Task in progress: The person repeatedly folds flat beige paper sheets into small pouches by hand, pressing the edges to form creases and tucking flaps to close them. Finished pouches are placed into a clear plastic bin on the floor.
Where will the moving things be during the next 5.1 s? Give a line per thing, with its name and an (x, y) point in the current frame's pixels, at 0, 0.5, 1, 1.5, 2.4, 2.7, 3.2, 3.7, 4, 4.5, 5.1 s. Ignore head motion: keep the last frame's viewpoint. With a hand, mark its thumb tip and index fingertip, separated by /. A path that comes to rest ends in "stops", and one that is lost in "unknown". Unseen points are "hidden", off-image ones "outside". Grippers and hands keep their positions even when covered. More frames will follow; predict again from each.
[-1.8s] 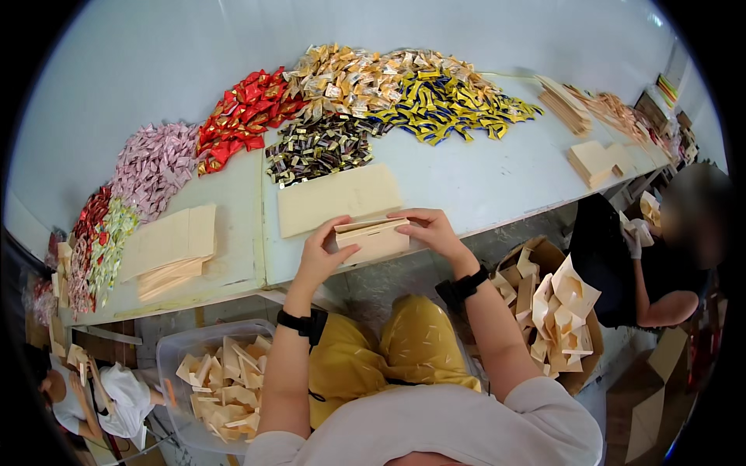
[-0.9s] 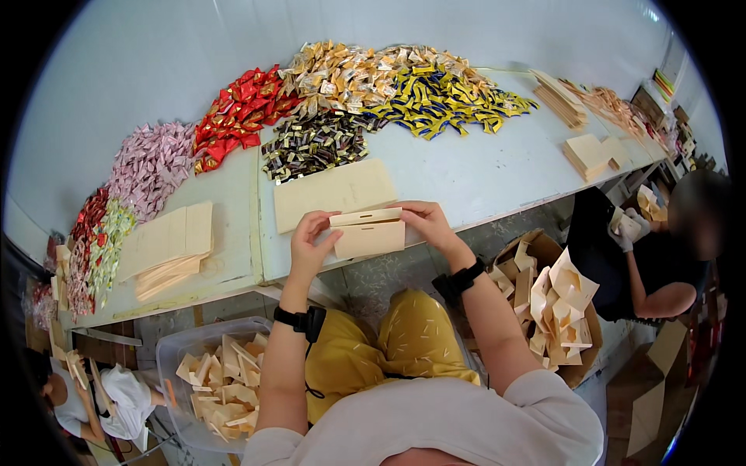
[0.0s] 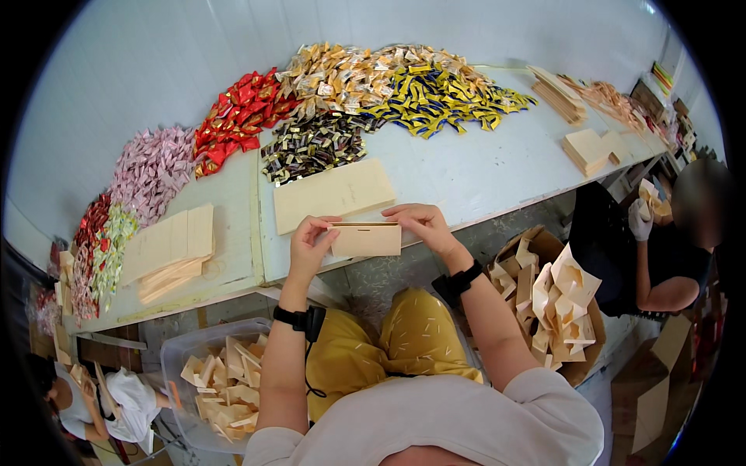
beige paper pouch: (366, 238) (364, 238) (371, 251) (385, 308) (313, 327) (232, 380) hidden hidden hidden hidden hidden
beige paper pouch sheet: (335, 193) (335, 193) (335, 193) (335, 193) (335, 193) (335, 193) (335, 193) (335, 193) (334, 196) (334, 191) (406, 264)
left hand: (336, 232)/(327, 228) (343, 243)/(340, 224) (348, 269)/(335, 244) (367, 300)/(362, 281) (290, 343)/(287, 326) (234, 391)/(217, 385) (278, 293)/(275, 281) (318, 226)/(319, 211) (311, 229)/(314, 213) (310, 222)/(313, 214) (361, 293)/(366, 285)
right hand: (398, 223)/(389, 218) (385, 242)/(381, 220) (387, 276)/(397, 209) (388, 335)/(410, 289) (358, 308)/(347, 285) (353, 320)/(341, 297) (361, 320)/(352, 300) (428, 303)/(423, 290) (425, 299)/(420, 286) (430, 298)/(425, 286) (468, 235)/(464, 208)

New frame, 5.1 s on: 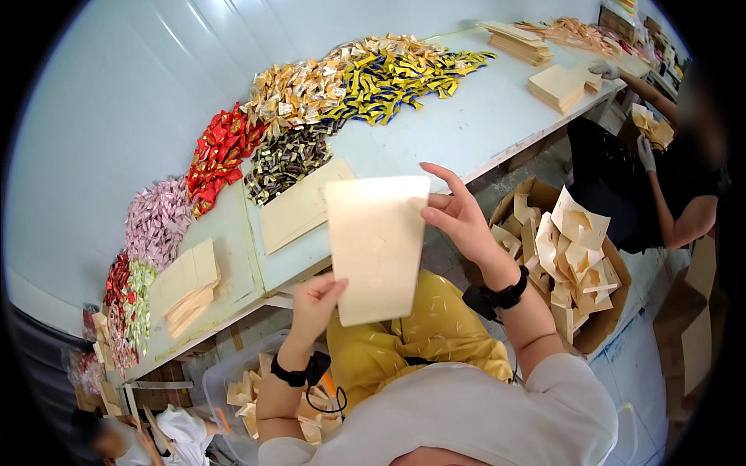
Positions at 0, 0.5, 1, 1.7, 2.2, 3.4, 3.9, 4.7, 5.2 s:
beige paper pouch sheet: (377, 247) (396, 310) (393, 305) (380, 291) (379, 260) (374, 313) (372, 321) (345, 297) (358, 296)
left hand: (344, 283)/(349, 275) (350, 261)/(353, 248) (361, 256)/(361, 253) (375, 271)/(371, 266) (356, 281)/(352, 272) (340, 282)/(349, 265) (355, 276)/(354, 270) (376, 294)/(379, 286) (321, 265)/(319, 260)
right hand: (422, 205)/(414, 180) (413, 247)/(395, 243) (406, 251)/(393, 245) (397, 263)/(392, 251) (411, 239)/(408, 235) (395, 266)/(384, 259) (383, 270)/(384, 266) (389, 275)/(380, 267) (406, 243)/(400, 235)

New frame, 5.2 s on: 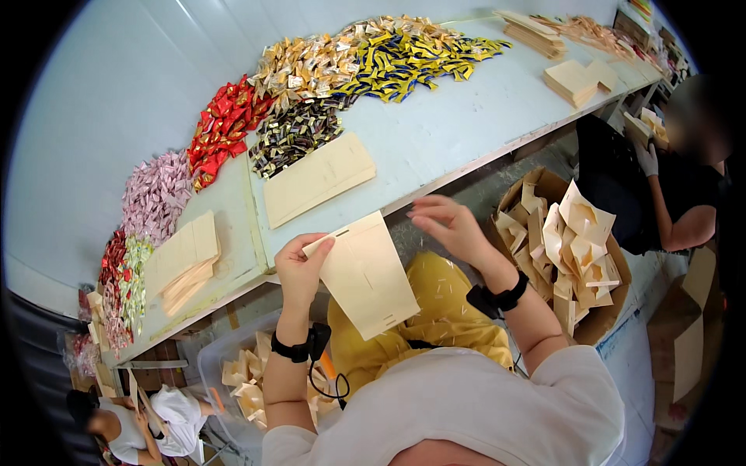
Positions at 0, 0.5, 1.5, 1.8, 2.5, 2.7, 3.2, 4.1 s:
beige paper pouch sheet: (366, 275) (372, 259) (380, 265) (381, 269) (385, 277) (386, 280) (380, 282) (363, 273)
left hand: (329, 241)/(327, 236) (333, 239)/(339, 226) (351, 238)/(350, 206) (364, 259)/(348, 220) (373, 254)/(340, 218) (377, 258)/(337, 219) (360, 283)/(358, 222) (347, 245)/(355, 230)
right hand: (419, 222)/(412, 213) (379, 229)/(378, 182) (381, 260)/(347, 243) (377, 272)/(339, 258) (375, 273)/(363, 257) (376, 275)/(365, 261) (388, 265)/(366, 246) (383, 302)/(361, 273)

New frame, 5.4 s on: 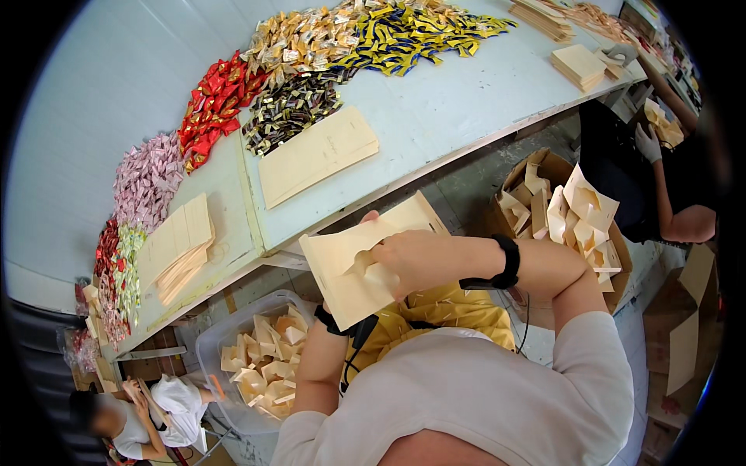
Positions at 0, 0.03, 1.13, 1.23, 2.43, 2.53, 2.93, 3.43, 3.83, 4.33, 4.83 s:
beige paper pouch sheet: (371, 256) (370, 255) (379, 244) (382, 244) (343, 238) (347, 237) (347, 237) (350, 235) (326, 231) (328, 233) (358, 251)
left hand: (338, 239)/(371, 217) (338, 238)/(371, 216) (361, 222)/(369, 192) (364, 226)/(371, 195) unknown
right hand: (401, 296)/(376, 267) (402, 295)/(377, 267) (395, 287)/(379, 259) (396, 288)/(383, 264) (404, 264)/(374, 230) (407, 272)/(372, 253) (393, 257)/(390, 249) (383, 289)/(368, 263) (384, 236)/(382, 206) (370, 295)/(385, 186) (415, 278)/(398, 231)

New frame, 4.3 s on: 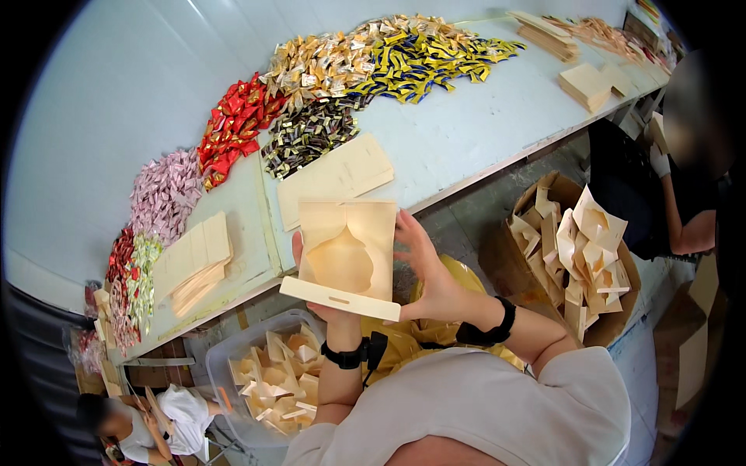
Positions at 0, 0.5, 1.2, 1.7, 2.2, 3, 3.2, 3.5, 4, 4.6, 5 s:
beige paper pouch sheet: (345, 256) (373, 274) (381, 280) (386, 277) (376, 259) (370, 208) (370, 209) (367, 210) (367, 216) (356, 300) (266, 377)
left hand: (302, 304)/(297, 234) (369, 326)/(338, 267) (372, 319)/(351, 281) (377, 318)/(347, 276) (359, 268)/(339, 244) (358, 213)/(349, 201) (356, 213)/(350, 201) (352, 210)/(343, 198) (357, 210)/(340, 210) (342, 305)/(328, 300) (274, 380)/(246, 390)
right hand: (383, 316)/(399, 213) (427, 301)/(411, 256) (426, 285)/(413, 270) (419, 249)/(399, 235) (405, 260)/(389, 233) (381, 193)/(375, 185) (381, 192)/(376, 187) (378, 197)/(374, 189) (377, 214)/(374, 190) (361, 278)/(358, 273) (355, 194)/(334, 169)

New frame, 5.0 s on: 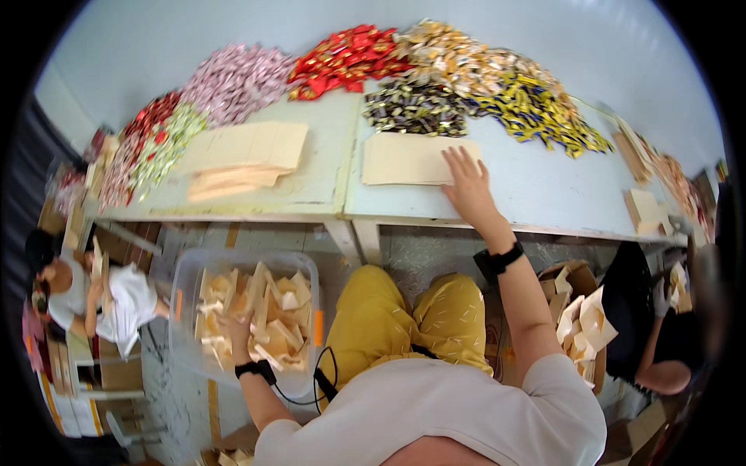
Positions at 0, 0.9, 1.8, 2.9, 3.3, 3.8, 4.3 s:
beige paper pouch sheet: (421, 160) (442, 229) (463, 308) (458, 266) (452, 235) (461, 284) (459, 304)
left hand: (248, 309)/(213, 304) (436, 198)/(429, 167) (483, 267)/(488, 262) (481, 280)/(482, 277) (404, 224)/(398, 222) (466, 249)/(468, 222) (478, 261)/(477, 254)
right hand: (447, 186)/(446, 154) (489, 274)/(488, 258) (511, 272)/(510, 265) (520, 264)/(525, 258) (530, 272)/(540, 254) (512, 264)/(506, 251) (500, 263)/(497, 258)

